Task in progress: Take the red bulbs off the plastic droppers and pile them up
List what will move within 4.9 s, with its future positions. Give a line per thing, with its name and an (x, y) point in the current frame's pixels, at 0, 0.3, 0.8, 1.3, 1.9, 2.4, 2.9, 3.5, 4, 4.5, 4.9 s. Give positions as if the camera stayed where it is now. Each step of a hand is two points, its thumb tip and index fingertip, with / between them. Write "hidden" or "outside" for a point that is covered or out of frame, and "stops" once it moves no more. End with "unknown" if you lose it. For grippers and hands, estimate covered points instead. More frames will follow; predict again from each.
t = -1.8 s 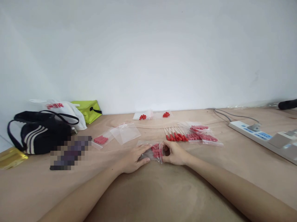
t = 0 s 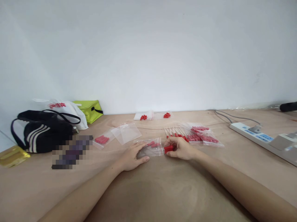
clear zip bag: (149, 148) (146, 143) (144, 142) (145, 144) (143, 158) (145, 156) (144, 152) (137, 152) (130, 132) (128, 134) (128, 134)
clear zip bag: (104, 139) (104, 139) (104, 139) (104, 139) (104, 139) (104, 139) (104, 139) (104, 139) (104, 139) (106, 138) (98, 132)
bunch of red-bulb droppers: (165, 149) (173, 131) (164, 136) (164, 136) (164, 136) (164, 136) (164, 136) (164, 136) hidden hidden hidden
bunch of red-bulb droppers: (148, 146) (145, 141) (143, 140) (145, 142) (145, 156) (148, 156) (155, 150) (171, 133) (170, 135) hidden hidden
left hand: (148, 157)/(150, 143) (146, 152)/(145, 140) (145, 150)/(144, 139) (144, 152)/(145, 141) (139, 162)/(145, 151) (142, 164)/(148, 147) (141, 163)/(145, 146) (141, 147)/(141, 139) (125, 129)/(122, 126) (112, 131)/(106, 131) (98, 128)/(93, 126)
right hand: (167, 155)/(167, 150) (175, 132)/(175, 130) (163, 139)/(162, 140) (163, 145)/(162, 143) (155, 162)/(155, 160) (153, 160)/(156, 157) (157, 152)/(155, 152) (171, 133)/(165, 132) (165, 140)/(166, 139) (164, 143)/(164, 142) (165, 144)/(163, 144)

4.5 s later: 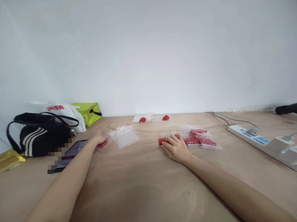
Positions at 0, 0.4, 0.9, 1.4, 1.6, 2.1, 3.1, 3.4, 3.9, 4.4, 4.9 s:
clear zip bag: (104, 141) (96, 135) (148, 146) (148, 146) (148, 146) (149, 146) (147, 146) (147, 147) (151, 160) stops
left hand: (110, 134)/(105, 134) (96, 131)/(91, 129) (145, 140)/(140, 131) (155, 162)/(155, 155) (152, 155)/(156, 156) (150, 156)/(152, 159) (150, 152)/(153, 152) (147, 150)/(150, 149) (150, 157)/(153, 148) (150, 171)/(154, 157) (149, 167)/(151, 154)
right hand: (163, 146)/(163, 145) (163, 146)/(162, 146) (159, 153)/(156, 151) (159, 149)/(158, 153) (159, 150)/(158, 152) (157, 152)/(159, 154) (154, 151)/(154, 155) (153, 154)/(153, 158) (165, 162)/(164, 165) (162, 163)/(160, 160) (160, 167)/(157, 161)

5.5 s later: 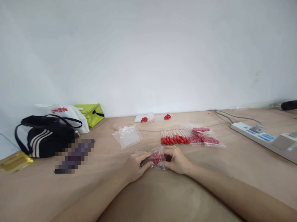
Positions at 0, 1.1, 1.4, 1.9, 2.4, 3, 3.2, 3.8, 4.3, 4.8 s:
clear zip bag: (152, 158) (153, 159) (152, 160) (152, 160) (152, 159) (150, 158) (150, 158) (151, 159) (150, 159) (150, 167)
bunch of red-bulb droppers: (157, 158) (165, 127) (158, 136) (161, 138) stops
plastic dropper with red bulb: hidden hidden hidden (156, 139) (145, 138) stops
bunch of red-bulb droppers: hidden (156, 157) (156, 158) (156, 158) (155, 158) (153, 160) (155, 160) (163, 155) (178, 137) (175, 134)
left hand: (152, 163)/(154, 156) (151, 167)/(154, 154) (151, 168)/(154, 155) (150, 168)/(154, 155) (151, 167)/(154, 154) (150, 166)/(154, 154) (151, 167)/(154, 154) (150, 169)/(155, 151) (150, 169)/(154, 154) (146, 156)/(144, 156)
right hand: (159, 164)/(158, 160) (169, 127)/(165, 126) (156, 140)/(154, 141) (163, 136)/(162, 136) (165, 158)/(164, 157) (158, 165)/(159, 160) (158, 168)/(158, 159) (167, 160)/(166, 154) (181, 136)/(182, 136) (174, 137)/(170, 137)

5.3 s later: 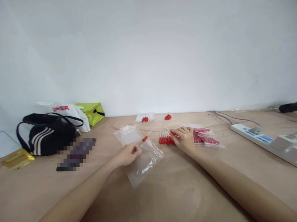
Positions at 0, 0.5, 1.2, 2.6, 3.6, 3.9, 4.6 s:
clear zip bag: (144, 162) (130, 137) (125, 139) stops
clear zip bag: (200, 130) (200, 130) (199, 130) (159, 161) (156, 162) stops
plastic dropper with red bulb: (146, 137) (146, 137) (153, 141) (153, 139) (146, 137) (158, 140) (156, 139)
left hand: (140, 151)/(138, 154) (119, 135)/(118, 132) (150, 137)/(150, 133) (140, 144)/(137, 137) (140, 133)/(142, 130) (152, 137)/(154, 132) (151, 154)/(154, 153)
right hand: (172, 133)/(170, 132) (158, 138)/(157, 138) (177, 129)/(178, 126) (167, 150)/(171, 151) (170, 134)/(172, 133) (170, 140)/(172, 143) (172, 155)/(172, 154)

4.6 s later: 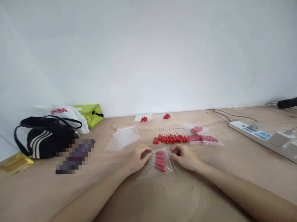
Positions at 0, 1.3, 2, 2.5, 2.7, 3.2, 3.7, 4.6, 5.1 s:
clear zip bag: (155, 163) (152, 168) (151, 170) (151, 164) (153, 163) (154, 160) stops
bunch of red-bulb droppers: hidden hidden hidden hidden hidden hidden (158, 158) (164, 161) (172, 152)
left hand: (150, 154)/(153, 153) (162, 154)/(164, 159) (164, 160)/(159, 163) (158, 155)/(162, 157) (152, 167)/(156, 154) (148, 163)/(152, 152) stops
right hand: (171, 155)/(172, 154) (169, 160)/(166, 154) (167, 161)/(169, 164) (169, 163)/(170, 167) (170, 158)/(164, 162) (162, 167)/(158, 158) (163, 161)/(164, 160) (168, 167)/(161, 164) (174, 155)/(173, 151)

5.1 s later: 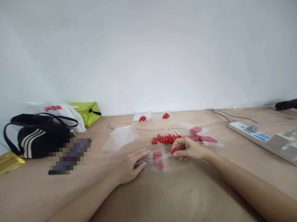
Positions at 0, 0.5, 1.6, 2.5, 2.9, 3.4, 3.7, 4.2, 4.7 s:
clear zip bag: (153, 162) (154, 161) (154, 162) (155, 164) (155, 165) (151, 165) (147, 170) (124, 138) (119, 140)
bunch of red-bulb droppers: (170, 153) (165, 126) hidden hidden hidden hidden hidden hidden hidden
bunch of red-bulb droppers: (155, 158) (155, 157) (156, 157) (163, 156) (171, 153) (167, 128) (160, 136) stops
left hand: (144, 163)/(151, 152) (145, 163)/(152, 154) (147, 163)/(152, 154) (147, 164)/(152, 155) (146, 166)/(152, 156) (144, 156)/(145, 152) (144, 163)/(139, 161) (113, 139)/(110, 134) (157, 138)/(154, 132)
right hand: (173, 156)/(172, 152) (167, 128)/(164, 126) (159, 162)/(160, 158) (168, 163)/(166, 156) (172, 152)/(173, 148) (170, 127)/(166, 125) (161, 140)/(157, 138) (158, 141)/(154, 138) (161, 138)/(158, 133)

